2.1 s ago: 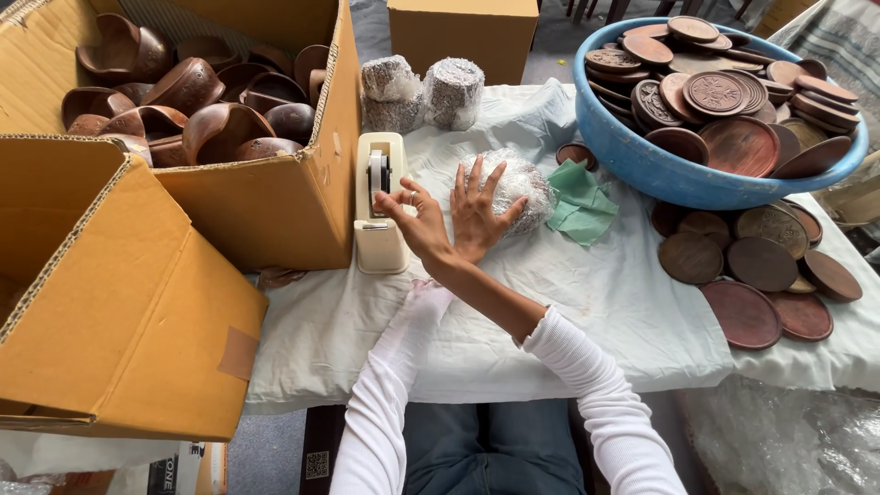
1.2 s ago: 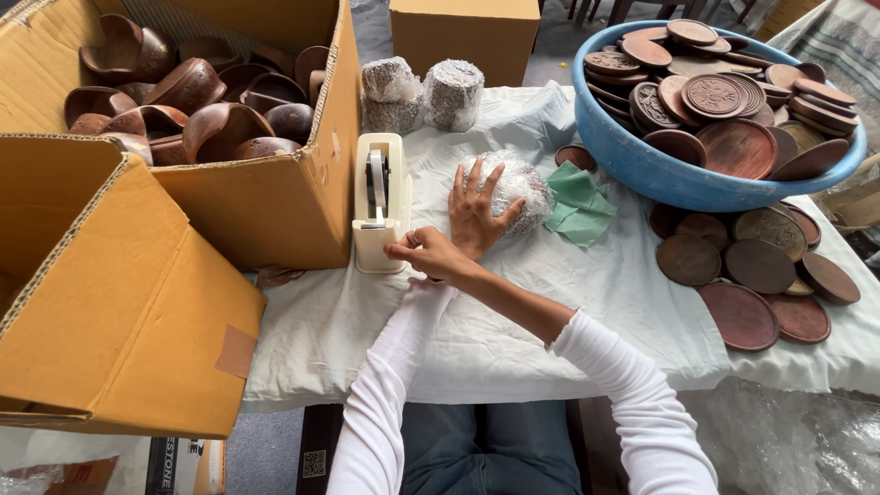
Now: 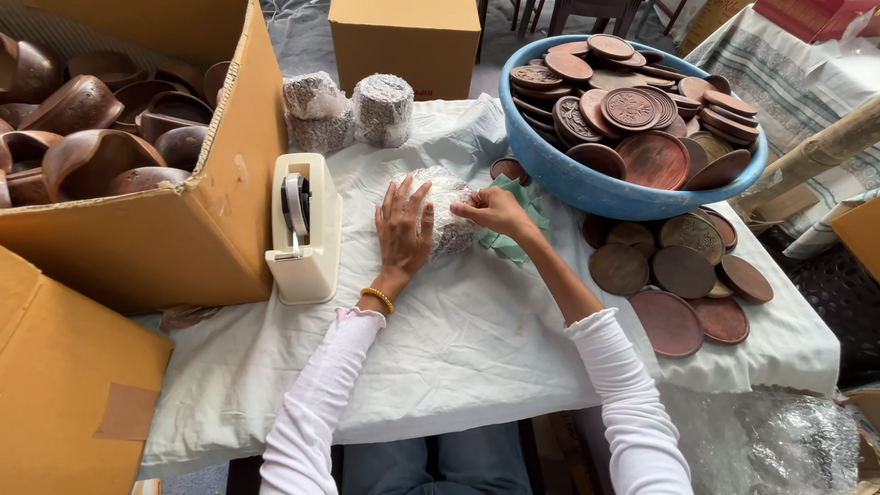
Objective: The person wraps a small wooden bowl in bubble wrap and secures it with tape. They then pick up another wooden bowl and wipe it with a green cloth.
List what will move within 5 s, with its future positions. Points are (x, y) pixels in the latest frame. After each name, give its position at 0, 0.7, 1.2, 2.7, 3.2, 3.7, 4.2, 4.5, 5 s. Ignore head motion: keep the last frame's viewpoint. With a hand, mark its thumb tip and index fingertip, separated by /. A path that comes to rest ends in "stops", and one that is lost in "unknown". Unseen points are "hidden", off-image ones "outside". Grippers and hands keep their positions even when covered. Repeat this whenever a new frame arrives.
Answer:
bubble-wrapped bowl: (443, 210) (442, 208) (447, 208) (439, 217) (433, 217) (433, 217) (424, 206) (439, 206) (440, 208)
cream tape dispenser: (304, 227) (304, 227) (304, 227) (304, 227) (309, 223) (325, 218) stops
left hand: (432, 207)/(430, 183) (437, 206)/(430, 182) (448, 212)/(417, 175) (343, 319)/(282, 271) (410, 374)/(354, 305) (477, 461)/(493, 371) (463, 268)/(444, 227) (458, 241)/(405, 181) (455, 253)/(388, 181)
right hand: (452, 205)/(480, 219) (473, 216)/(485, 217) (491, 227)/(493, 212) (422, 231)/(433, 200) (305, 271)/(318, 233) (357, 255)/(348, 228) (428, 192)/(460, 158) (437, 197)/(466, 183) (443, 196)/(462, 200)

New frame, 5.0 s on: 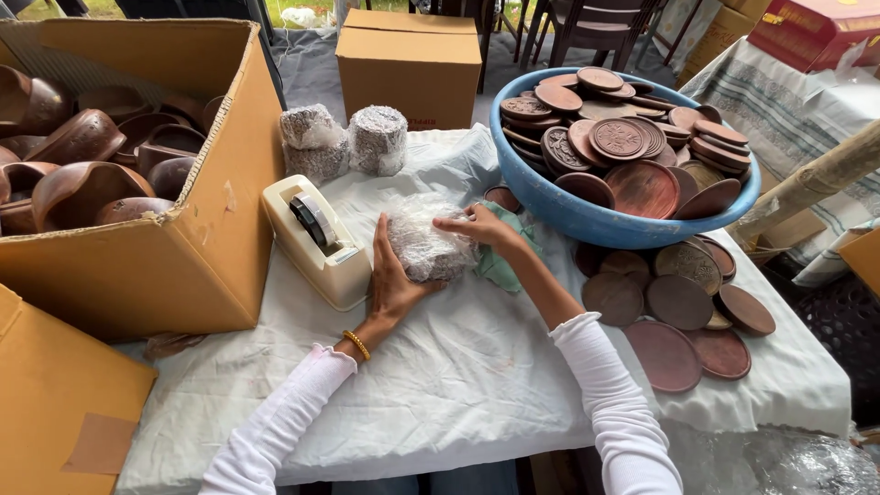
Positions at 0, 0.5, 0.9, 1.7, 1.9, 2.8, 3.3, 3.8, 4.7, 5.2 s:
bubble-wrapped bowl: (432, 239) (448, 241) (454, 170) (446, 134) (449, 131) (465, 143) stops
small curved wooden bowl: (89, 194) (89, 194) (89, 194) (89, 194) (89, 194) (89, 194) (89, 194) (100, 129) (443, 243) (436, 236)
left hand: (448, 283)/(379, 212) (454, 289)/(395, 218) (456, 280)/(417, 233) (461, 298)/(446, 254) (461, 297)/(445, 254) (454, 294)/(446, 266) (274, 149)/(254, 133) (36, 116)/(24, 121) (446, 252)/(424, 225) (444, 275)/(435, 247)
right hand: (438, 225)/(458, 228) (462, 234)/(455, 216) (456, 187)/(490, 146) (452, 141)/(452, 128) (453, 140)/(453, 126) (451, 207)/(458, 172) (439, 247)/(440, 232) (437, 251)/(442, 238) (473, 246)/(491, 216) (488, 240)/(496, 227)

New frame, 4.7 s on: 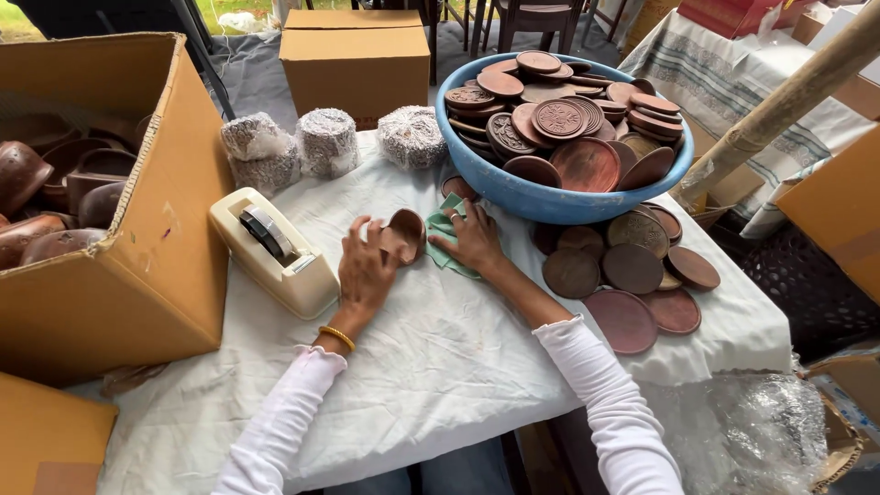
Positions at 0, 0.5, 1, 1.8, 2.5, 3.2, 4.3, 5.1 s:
cream tape dispenser: (274, 252) (274, 252) (284, 238) (292, 195) (278, 219) stops
green cloth: (451, 237) (451, 237) (451, 237) (451, 237) (451, 237) (461, 232) (393, 245) (397, 243)
small curved wooden bowl: (400, 237) (395, 230) (405, 226) (411, 222) (410, 223) (410, 227) (388, 265) (406, 256)
left hand: (404, 245)/(379, 220) (406, 268)/(394, 241) (367, 257)/(397, 223) (410, 250)/(416, 231) (417, 250)/(416, 232) (415, 258)/(403, 240) (412, 258)/(408, 245) (423, 276)/(415, 241)
right hand: (433, 236)/(447, 204) (447, 229)/(454, 215) (294, 288)/(310, 228) (294, 236)/(323, 195) (278, 255)/(306, 214) (447, 220)/(461, 191) (408, 264)/(398, 241) (398, 274)/(384, 250)

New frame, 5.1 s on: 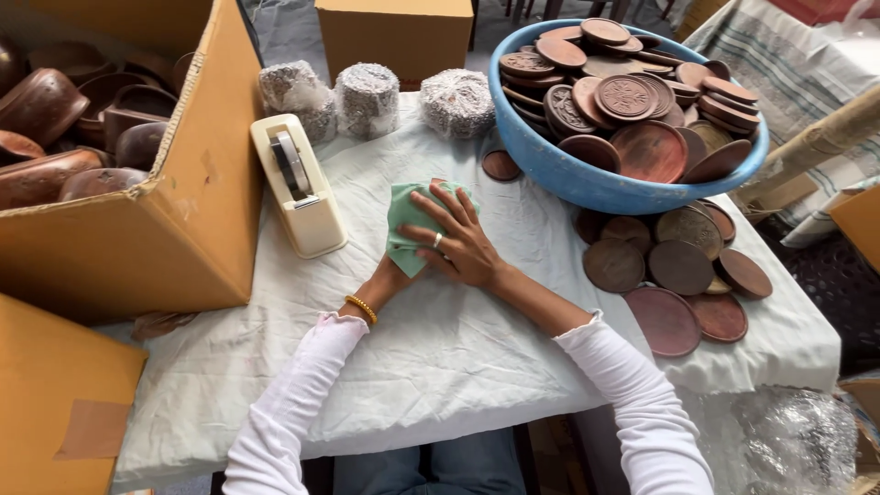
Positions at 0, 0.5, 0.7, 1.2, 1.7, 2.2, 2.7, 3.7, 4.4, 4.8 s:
green cloth: (421, 221) (442, 198) (426, 210) (443, 199) (446, 197) (446, 201) (435, 209) (427, 215) (432, 214) (437, 211)
small curved wooden bowl: (423, 235) (435, 231) (432, 227) (425, 216) (433, 232) (438, 232) hidden hidden hidden hidden
left hand: (438, 257)/(434, 220) (442, 251)/(439, 241) (434, 251)/(435, 227) (441, 242)/(435, 235) (445, 246)/(440, 239) (446, 247)/(444, 241) (442, 249)/(440, 229) (438, 250)/(435, 225) (446, 253)/(442, 224) (445, 251)/(443, 232)
right hand: (416, 253)/(404, 227) (462, 196)/(449, 176) (423, 240)/(408, 221) (452, 208)/(446, 179) (454, 208)/(445, 180) (454, 207)/(446, 181) (432, 226)/(421, 206) (420, 240)/(406, 220) (424, 237)/(417, 210) (440, 220)/(430, 191)

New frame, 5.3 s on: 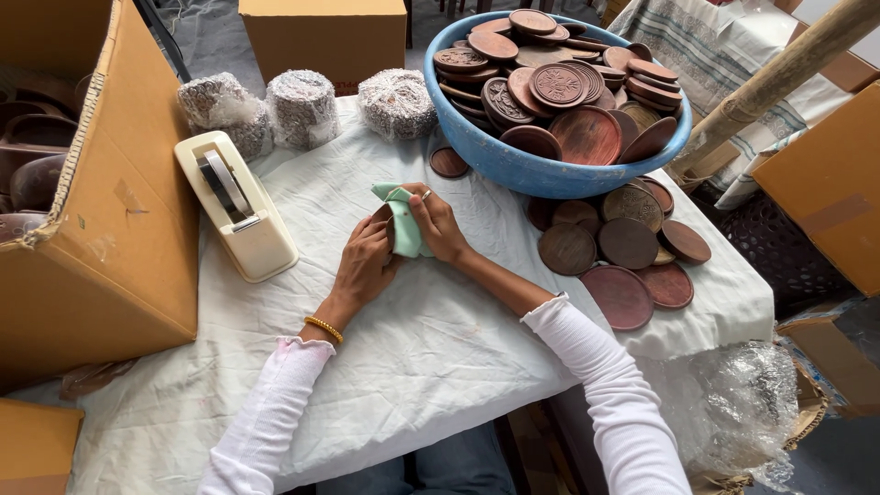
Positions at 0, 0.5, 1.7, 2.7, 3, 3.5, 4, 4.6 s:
green cloth: (403, 220) (392, 220) (381, 216) (379, 212) (383, 209) (383, 214) (389, 210) (413, 245)
small curved wooden bowl: (386, 226) hidden hidden (364, 226) (373, 239) hidden hidden (374, 222)
left hand: (402, 255)/(402, 239) (404, 256)/(395, 225) (388, 234)/(359, 201) (396, 235)/(358, 205) (397, 243)/(368, 208) (393, 239)/(362, 203) (384, 237)/(368, 220) (402, 236)/(364, 208)
right hand: (411, 199)/(395, 194) (370, 255)/(361, 226) (387, 237)/(369, 212) (375, 254)/(376, 196) (385, 233)/(364, 207) (386, 233)/(352, 217) (377, 238)/(347, 219) (402, 197)/(390, 199)

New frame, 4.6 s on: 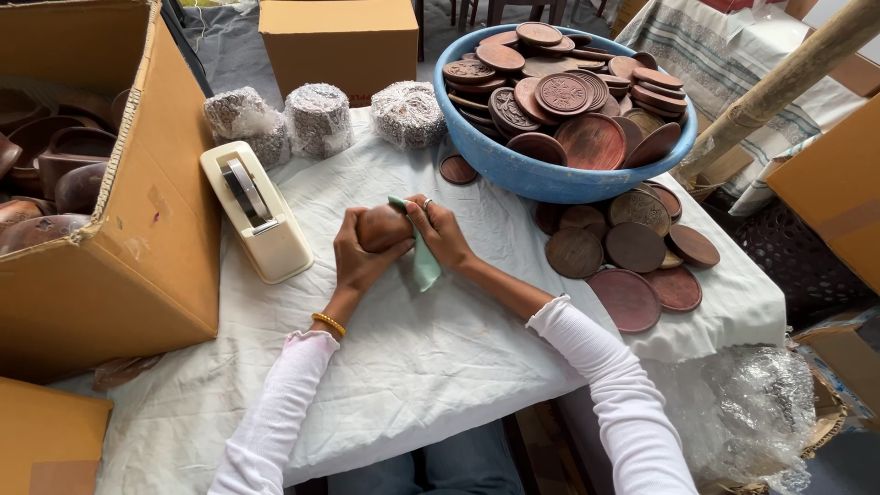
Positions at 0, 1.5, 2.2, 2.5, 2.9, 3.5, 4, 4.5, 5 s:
green cloth: (421, 250) (415, 253) (402, 253) (405, 232) (387, 226) (400, 217) (401, 215) (401, 215) (396, 210)
small curved wooden bowl: (382, 228) (388, 234) (381, 231) (384, 235) (368, 229) (379, 232) (389, 235) (376, 226) (396, 244)
left hand: (410, 242)/(373, 216) (402, 246)/(381, 231) (393, 244)/(377, 231) (399, 247)/(382, 219) (390, 237)/(373, 219) (399, 244)/(379, 228) (408, 242)/(383, 230) (398, 238)/(384, 214) (413, 246)/(393, 229)
right hand: (409, 204)/(399, 206) (403, 223)/(398, 225) (399, 222)/(392, 217) (399, 228)/(385, 206) (393, 234)/(380, 207) (398, 226)/(390, 215) (414, 206)/(400, 208) (417, 207)/(397, 197) (415, 204)/(403, 192)

